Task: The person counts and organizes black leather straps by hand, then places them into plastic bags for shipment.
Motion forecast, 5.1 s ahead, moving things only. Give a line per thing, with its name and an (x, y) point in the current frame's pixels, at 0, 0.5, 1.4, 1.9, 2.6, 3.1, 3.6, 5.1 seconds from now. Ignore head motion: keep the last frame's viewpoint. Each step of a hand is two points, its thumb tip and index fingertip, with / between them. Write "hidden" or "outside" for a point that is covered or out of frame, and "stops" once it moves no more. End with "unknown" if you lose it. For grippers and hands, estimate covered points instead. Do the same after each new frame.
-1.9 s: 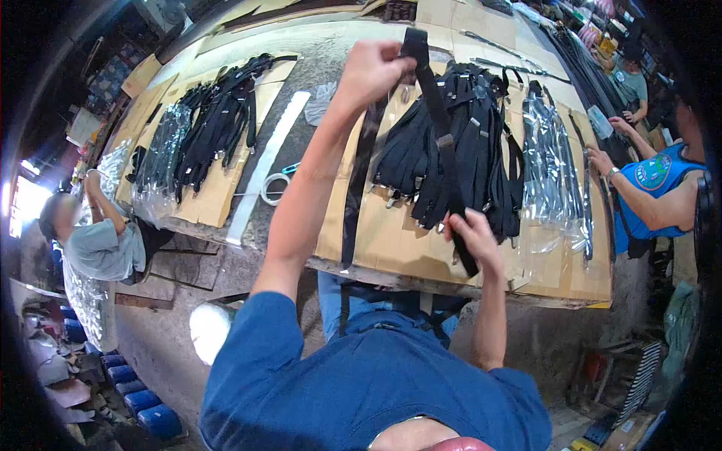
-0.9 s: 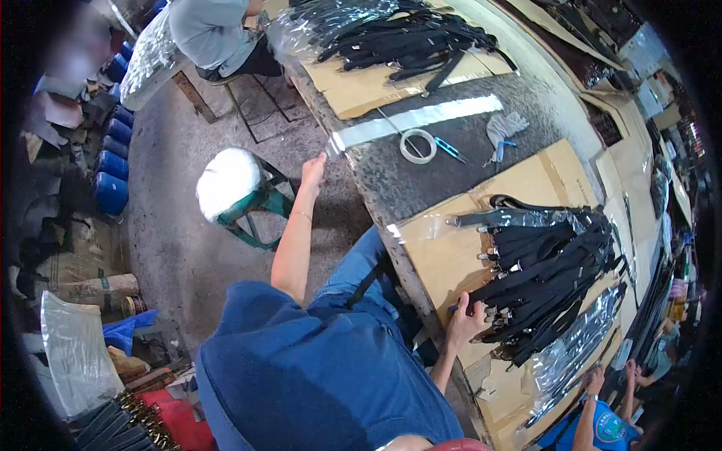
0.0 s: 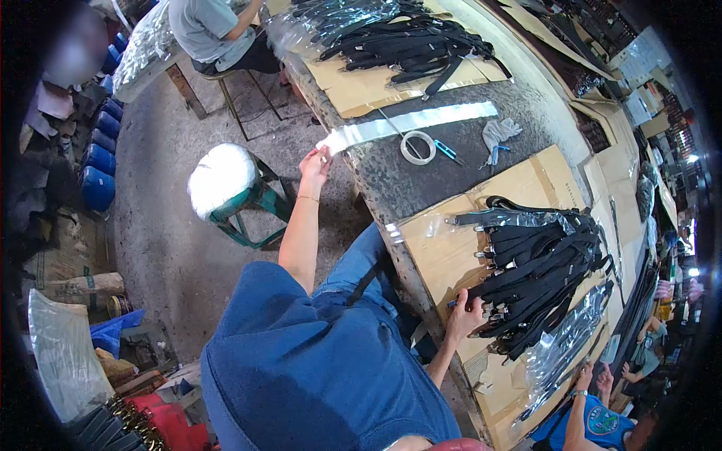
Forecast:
black strap with metal clips: (548, 257) (550, 260) (549, 260) (550, 258) (546, 259) (556, 264) (564, 266) (566, 265)
clear plastic sleeve: (408, 120) (404, 122) (397, 124) (399, 116) (458, 63) (443, 310) (448, 312) (451, 301)
left hand: (324, 147)/(318, 148) (314, 144)/(313, 146) (313, 141)/(309, 140) (345, 88)/(344, 97) outside (454, 314)/(451, 306) (465, 296)/(453, 289) (466, 284)/(464, 277)
right hand: (466, 290)/(467, 297) (466, 291)/(468, 296) (465, 291)/(466, 298) (466, 292)/(467, 301) (466, 291)/(464, 306) (469, 294)/(469, 302) (476, 303)/(479, 299) (467, 301)/(470, 304)

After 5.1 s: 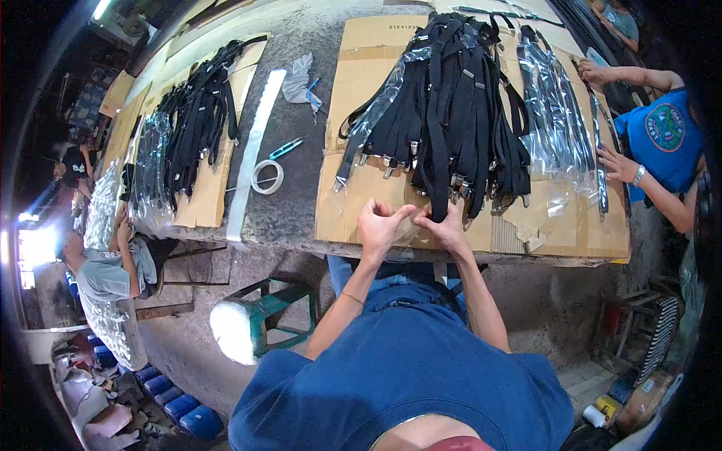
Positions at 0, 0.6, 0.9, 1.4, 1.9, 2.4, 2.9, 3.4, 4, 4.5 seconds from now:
clear plastic sleeve: (406, 235) (405, 236) (408, 239) (411, 240) (391, 231) (403, 239) (396, 242) (396, 238) (390, 248) (390, 252)
left hand: (400, 209)/(393, 206) (404, 217)/(402, 217) (410, 222)/(407, 219) (409, 221)/(407, 227) (381, 211)/(383, 210) (396, 226)/(398, 216) (402, 220)/(373, 235) (397, 217)/(398, 211) (397, 222)/(393, 219) (399, 235)/(397, 235)
right hand: (416, 219)/(423, 216) (412, 216)/(414, 201) (416, 216)/(423, 203) (414, 210)/(421, 200) (429, 212)/(445, 196) (407, 220)/(405, 214) (401, 238)/(404, 219) (406, 226)/(415, 208) (407, 225)/(409, 214) (412, 227)/(412, 210)

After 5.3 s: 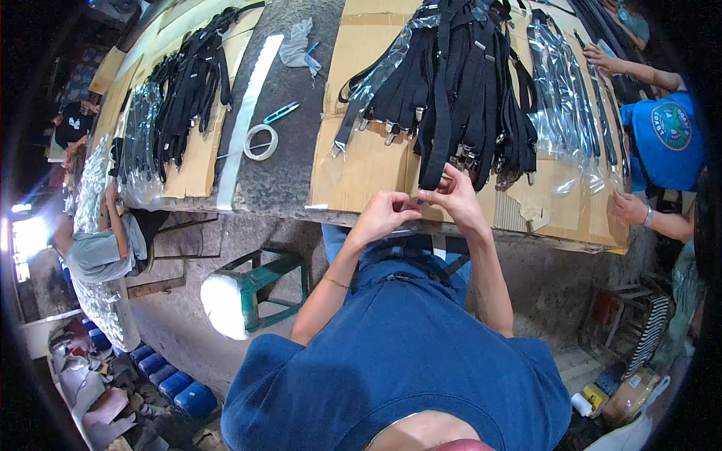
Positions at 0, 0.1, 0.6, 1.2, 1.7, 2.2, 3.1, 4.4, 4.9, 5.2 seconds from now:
clear plastic sleeve: (404, 230) (402, 230) (402, 228) (398, 231) (397, 225) (394, 225) (400, 222) (408, 203) (397, 188) (404, 178)
left hand: (419, 214)/(415, 211) (418, 215)/(415, 212) (420, 208)/(417, 210) (416, 206)/(417, 205) (420, 195)/(421, 200) (415, 199)/(417, 193) (421, 186)/(425, 186) (420, 121)/(412, 125) (416, 115)/(414, 121) (409, 91)/(417, 106)
right hand: (419, 192)/(431, 180) (417, 195)/(429, 182) (422, 176)/(420, 176) (420, 172)/(417, 162) (420, 172)/(417, 161) (413, 178)/(417, 154) (423, 150)/(420, 150) (425, 103)/(406, 114) (418, 130)/(417, 131) (422, 123)/(425, 116)

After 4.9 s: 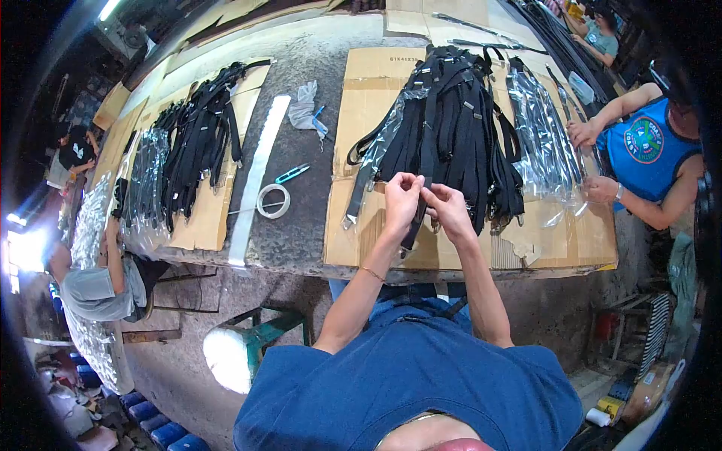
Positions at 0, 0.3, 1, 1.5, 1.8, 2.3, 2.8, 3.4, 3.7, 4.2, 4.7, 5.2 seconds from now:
black strap with metal clips: (430, 122) (431, 121) (425, 112) (434, 105) (432, 103) (438, 100) (440, 99) (436, 97) (436, 103) (438, 117) (437, 115) (433, 105)
clear plastic sleeve: (407, 241) (412, 232) (409, 231) (410, 221) (404, 216) (424, 199) (422, 191) (431, 188) (432, 188) (434, 210) (423, 214) (421, 211)
left hand: (421, 176)/(418, 181) (415, 155)/(421, 168) (420, 179)/(422, 182) (428, 177)/(425, 173) (427, 160)/(425, 158) (438, 132)/(438, 131) (445, 123)/(446, 123) (439, 98)/(439, 98) (439, 108)/(440, 108) (445, 148)/(446, 149) (440, 141)/(440, 142) (439, 135)/(439, 136)
right hand: (423, 189)/(421, 190) (426, 183)/(427, 176) (422, 146)/(427, 139) (428, 117)/(424, 118) (427, 114)/(423, 115) (438, 109)/(426, 110) (460, 91)/(433, 100) (410, 281)/(405, 282) (436, 276)/(441, 276) (434, 105)/(431, 110) (439, 113)/(434, 114) (435, 100)/(430, 105)

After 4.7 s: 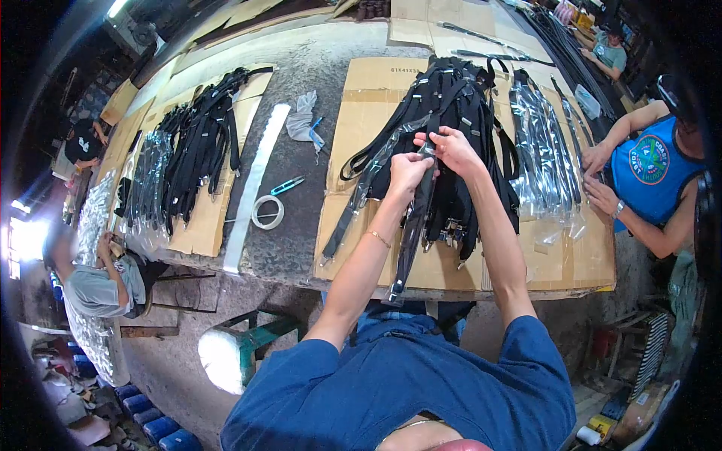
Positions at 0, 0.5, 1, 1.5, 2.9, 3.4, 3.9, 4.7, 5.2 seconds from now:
black strap with metal clips: (431, 133) (427, 122) (428, 108) (434, 110) (595, 108) (626, 59) (577, 47) (524, 82) (523, 80)
clear plastic sleeve: (412, 235) (410, 231) (414, 221) (418, 220) (597, 310) (610, 152) (576, 142) (543, 145) (545, 153)
clear plastic sleeve: (370, 180) (370, 180) (370, 180) (370, 180) (561, 220) (607, 123) (557, 122) (523, 138) (530, 148)
left hand: (432, 160)/(433, 161) (432, 155)/(432, 155) (426, 127)/(430, 130) (430, 124)/(434, 126) (455, 148)/(478, 158) (557, 142)/(589, 173) (558, 212)/(560, 210) (544, 180)/(560, 196) (543, 247)/(547, 262)
right hand: (433, 131)/(428, 132) (430, 117)/(426, 121) (434, 117)/(429, 117) (435, 102)/(435, 103) (577, 145)/(563, 83) (632, 57)/(618, 19) (574, 52)/(570, 28) (523, 91)/(531, 73) (523, 85)/(527, 71)

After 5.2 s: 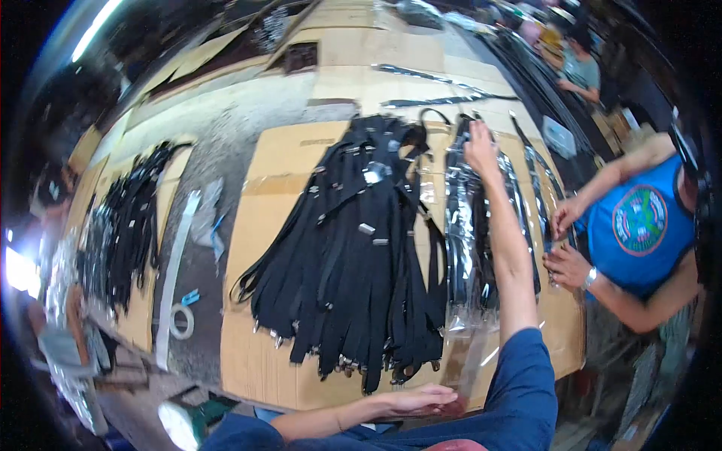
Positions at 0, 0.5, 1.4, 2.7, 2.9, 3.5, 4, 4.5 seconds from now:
black strap with metal clips: (468, 135) (442, 170) (442, 170) hidden hidden hidden hidden hidden
black strap with metal clips: (432, 115) (432, 115) (432, 133) (390, 157) (362, 220) (301, 230) (267, 357) (267, 357)
right hand: (468, 142)/(474, 122) (371, 297)/(362, 280) (385, 181)/(405, 172) (326, 188)/(357, 94) (207, 388)/(179, 116) (303, 148)/(331, 77) (298, 373)/(297, 361) (288, 407)/(286, 404)

